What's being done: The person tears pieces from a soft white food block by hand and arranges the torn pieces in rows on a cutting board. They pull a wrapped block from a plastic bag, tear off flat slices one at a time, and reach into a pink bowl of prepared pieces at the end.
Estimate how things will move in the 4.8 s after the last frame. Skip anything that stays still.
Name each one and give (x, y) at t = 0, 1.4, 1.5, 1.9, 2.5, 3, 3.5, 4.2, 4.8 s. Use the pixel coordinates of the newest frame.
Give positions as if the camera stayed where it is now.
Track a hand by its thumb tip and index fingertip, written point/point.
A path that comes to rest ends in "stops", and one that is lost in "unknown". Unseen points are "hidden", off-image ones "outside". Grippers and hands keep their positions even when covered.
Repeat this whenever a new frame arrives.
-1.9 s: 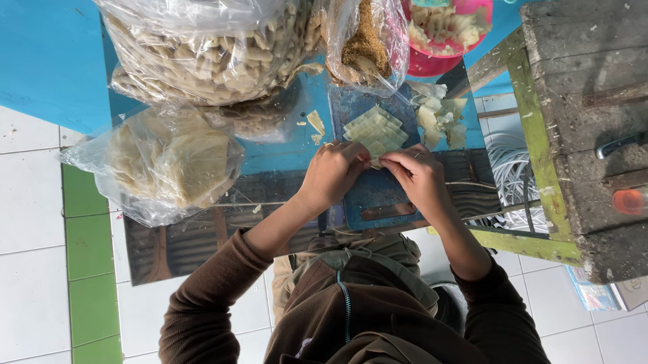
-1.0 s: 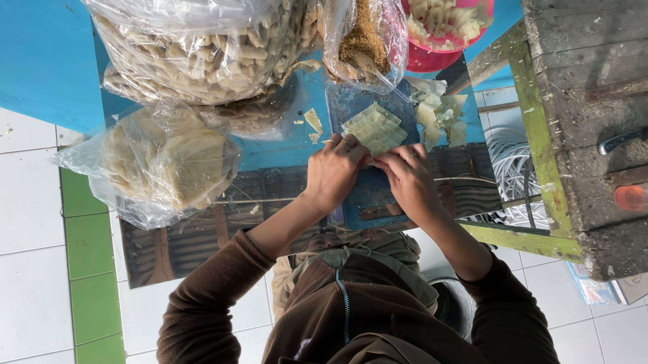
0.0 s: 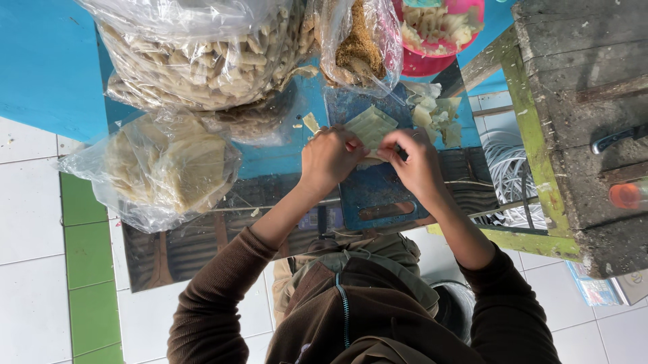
clear plastic spoon: (377, 81) (377, 81) (377, 81) (377, 81) (377, 81) (378, 74) (382, 65) (392, 147) (401, 116)
thin pastry wrapper: (373, 157) (380, 140) (379, 139) (411, 88) hidden hidden hidden hidden hidden
left hand: (365, 152)/(358, 149) (367, 153)/(357, 144) (368, 154)/(358, 144) (372, 149)/(364, 139) (372, 149)/(374, 130) (364, 149)/(365, 133) (366, 152)/(363, 133) (373, 160)/(357, 133) (365, 157)/(358, 130)
right hand: (380, 152)/(387, 145) (402, 127)/(398, 115) (397, 140)/(397, 121) (418, 95)/(429, 83) outside (386, 83)/(385, 72) (389, 59)/(387, 54) (409, 155)/(407, 146) (420, 129)/(416, 116)

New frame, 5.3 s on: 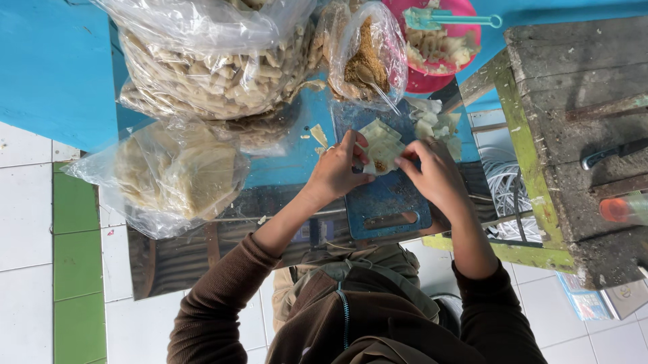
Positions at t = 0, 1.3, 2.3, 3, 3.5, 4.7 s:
left hand: (372, 181)/(363, 146) (366, 159)/(365, 154) (370, 160)/(367, 155) (370, 163)/(374, 157) (371, 161)/(368, 156) (367, 156)/(365, 153)
right hand: (397, 160)/(407, 156) (379, 163)/(380, 157) (385, 173)/(386, 159) (382, 166)/(384, 160) (382, 160)/(385, 156) (383, 158)/(385, 152)

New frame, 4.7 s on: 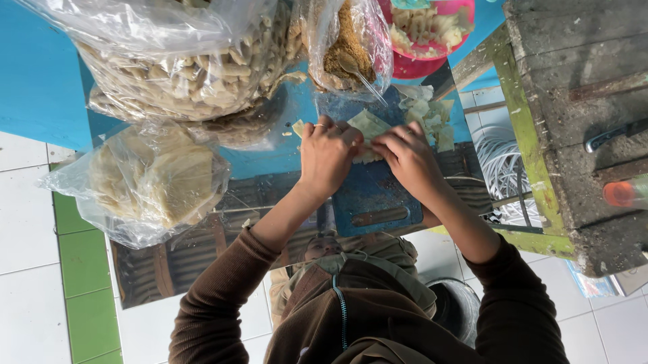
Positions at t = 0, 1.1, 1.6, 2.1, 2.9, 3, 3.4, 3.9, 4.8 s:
clear plastic spoon: (361, 77) (361, 77) (369, 75) (368, 72) (391, 138) (388, 145) (386, 142) (380, 53) (360, 66)
left hand: (359, 146)/(356, 143) (360, 141)/(356, 136) (364, 143)/(357, 129) (361, 144)/(353, 132) (352, 146)/(349, 124) (352, 146)/(348, 124) (360, 152)/(349, 124) (369, 144)/(352, 120) (362, 159)/(353, 128)

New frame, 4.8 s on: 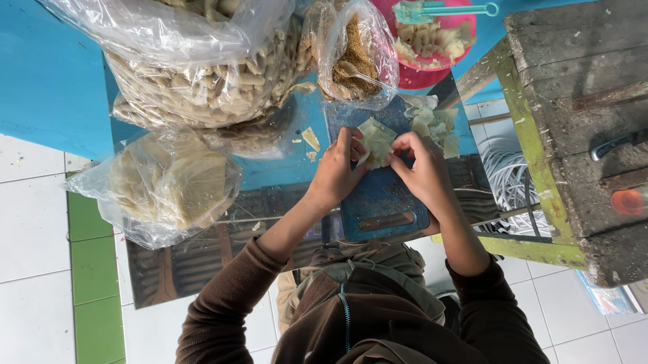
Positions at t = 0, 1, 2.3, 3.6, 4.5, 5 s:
thin pastry wrapper: (376, 153) (373, 155) (381, 166) (386, 162) (383, 158) (374, 159)
small torn wrapper scrap: hidden hidden hidden hidden (433, 170) (461, 171)
left hand: (369, 167)/(359, 138) (369, 153)/(365, 150) (373, 171)/(383, 165) (371, 167)/(386, 153) (364, 173)/(393, 155) (355, 167)/(363, 154)
right hand: (388, 157)/(396, 145) (381, 162)/(381, 147) (394, 182)/(387, 171) (401, 182)/(398, 172) (436, 171)/(438, 164) (389, 157)/(397, 148)

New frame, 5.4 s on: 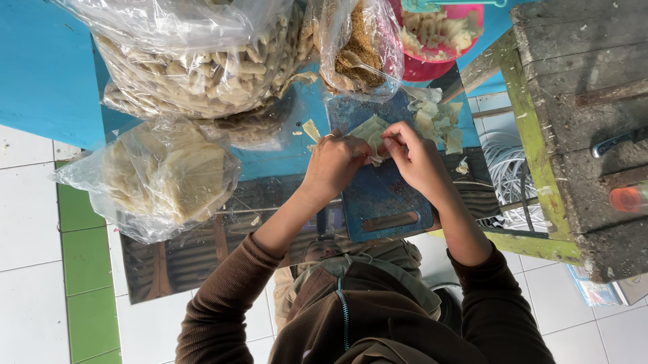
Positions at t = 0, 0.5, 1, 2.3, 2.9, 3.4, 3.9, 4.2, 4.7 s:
thin pastry wrapper: (377, 152) (374, 153) (374, 154) (372, 146) (371, 128) (409, 88) hidden hidden hidden
left hand: (366, 160)/(368, 154) (366, 150)/(366, 143) (366, 152)/(368, 148) (366, 136)/(365, 134) (362, 136)/(352, 126) (360, 139)/(359, 129) (375, 140)/(366, 125) (375, 141)/(369, 125) (369, 145)/(361, 129)
right hand: (385, 143)/(386, 136) (377, 152)/(380, 144) (379, 161)/(381, 151) (378, 148)/(382, 141) (399, 144)/(381, 124) (408, 89)/(425, 67) outside (375, 77)/(376, 61) (384, 68)/(379, 57)

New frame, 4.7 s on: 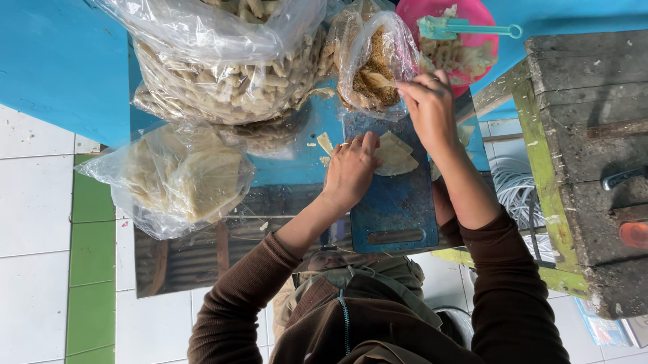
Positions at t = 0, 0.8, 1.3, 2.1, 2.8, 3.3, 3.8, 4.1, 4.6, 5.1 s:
clear plastic spoon: (389, 83) (391, 93) (390, 90) (394, 115) (405, 156) (413, 138) (382, 90) stops
left hand: (379, 161)/(373, 145) (374, 167)/(372, 153) (367, 161)/(367, 145) (360, 164)/(357, 146) (378, 166)/(372, 139) (370, 162)/(368, 134) (371, 175)/(371, 144) (370, 174)/(374, 158) (375, 157)/(377, 153) (376, 160)/(373, 147)
right hand: (399, 89)/(395, 78) (403, 97)/(402, 89) (395, 87)/(396, 80) (413, 124)/(412, 113) (429, 165)/(428, 157) (433, 144)/(435, 134) (398, 152)/(413, 139) (398, 157)/(410, 144) (389, 166)/(391, 156) (393, 151)/(391, 146)

